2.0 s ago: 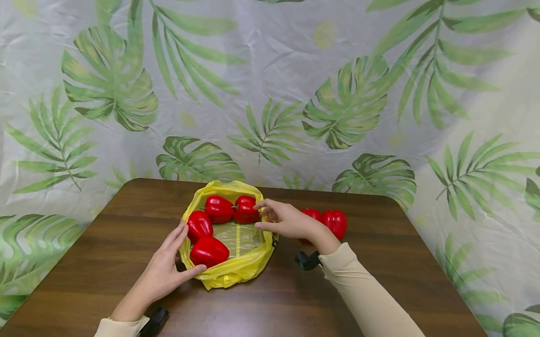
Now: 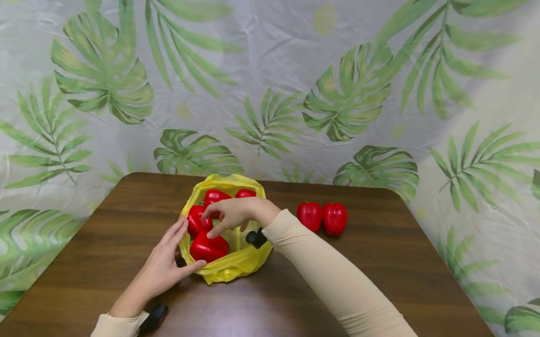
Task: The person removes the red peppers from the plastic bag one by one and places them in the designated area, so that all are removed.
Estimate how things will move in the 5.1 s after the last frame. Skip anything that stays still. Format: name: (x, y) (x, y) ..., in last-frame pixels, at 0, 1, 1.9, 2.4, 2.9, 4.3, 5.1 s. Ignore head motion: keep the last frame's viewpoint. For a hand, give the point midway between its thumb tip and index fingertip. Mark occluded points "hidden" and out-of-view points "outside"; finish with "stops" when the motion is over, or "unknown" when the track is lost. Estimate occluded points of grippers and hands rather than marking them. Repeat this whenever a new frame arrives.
red bell pepper: (209, 247) (209, 247) (216, 245) (220, 243) (221, 239) (235, 231) (251, 225)
right hand: (211, 228) (205, 243) (214, 239) (217, 237) (219, 231) (238, 221) (256, 216)

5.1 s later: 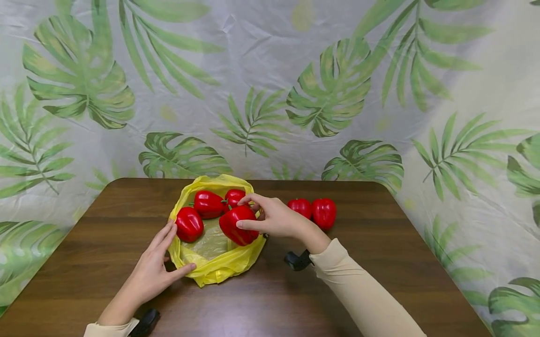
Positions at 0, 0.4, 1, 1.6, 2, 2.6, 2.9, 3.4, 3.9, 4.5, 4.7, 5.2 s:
red bell pepper: (239, 225) (252, 225) (276, 218) (299, 214) (316, 211) (337, 207) (344, 209) (352, 212) (353, 213) (351, 215) stops
right hand: (243, 215) (257, 213) (280, 208) (305, 203) (320, 199) (343, 196) (351, 197) (359, 200) (359, 203) (354, 204) stops

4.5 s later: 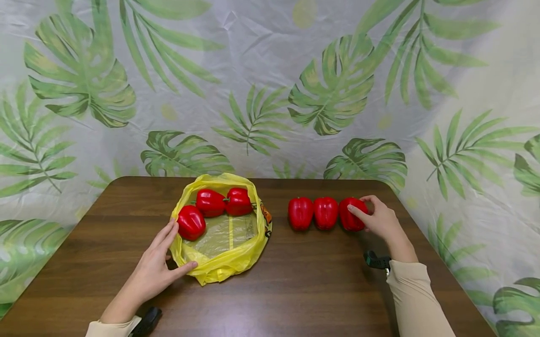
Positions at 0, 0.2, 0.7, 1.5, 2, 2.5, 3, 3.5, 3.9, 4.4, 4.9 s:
right hand: (357, 203) (356, 203) (355, 203) (356, 204) (356, 199) (337, 188) (306, 186) (282, 186) (262, 190) (239, 196) (217, 200)

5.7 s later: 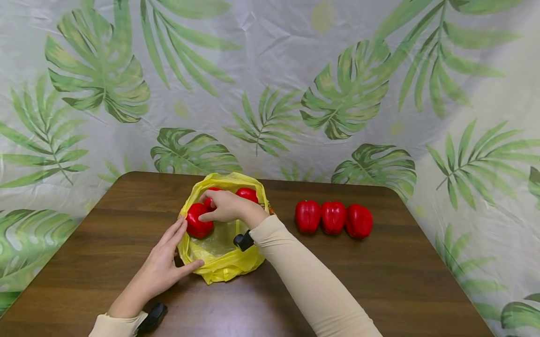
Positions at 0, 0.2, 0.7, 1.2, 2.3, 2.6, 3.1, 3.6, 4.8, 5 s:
red bell pepper: (199, 221) (199, 221) (200, 221) (201, 224) (201, 226) (201, 226) (201, 228) (203, 227) (209, 223) (212, 220)
right hand: (205, 210) (202, 213) (200, 214) (202, 216) (206, 217) (206, 219) (208, 220) (211, 220) (215, 214) (217, 211)

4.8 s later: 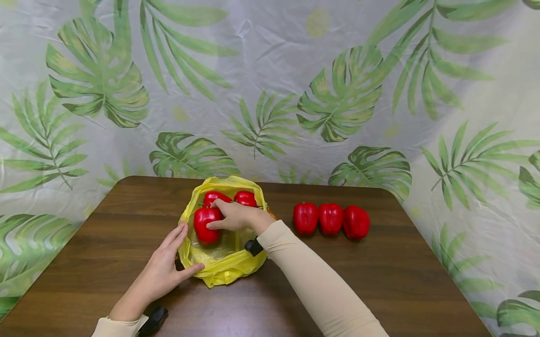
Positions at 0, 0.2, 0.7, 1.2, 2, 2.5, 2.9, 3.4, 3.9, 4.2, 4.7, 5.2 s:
red bell pepper: (208, 226) (210, 223) (218, 220) (232, 222) (249, 225) (269, 229) (280, 231) (296, 235) (306, 239) (308, 242) (310, 248) (310, 248)
right hand: (213, 216) (216, 214) (223, 212) (237, 215) (256, 217) (275, 221) (287, 225) (303, 228) (313, 232) (314, 235) (315, 241) (316, 241)

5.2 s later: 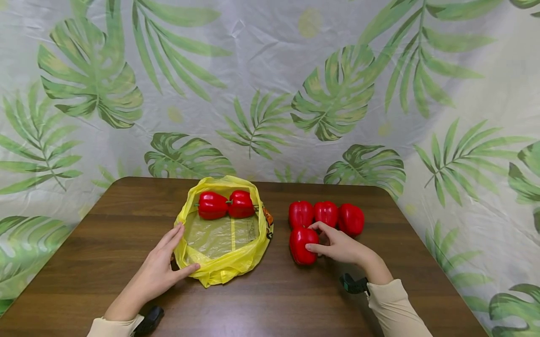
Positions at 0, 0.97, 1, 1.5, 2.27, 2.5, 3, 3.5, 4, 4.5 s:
right hand: (311, 239) (312, 238) (312, 238) (316, 232) (298, 208) (285, 205) (258, 200) (239, 201) (229, 200) (228, 199)

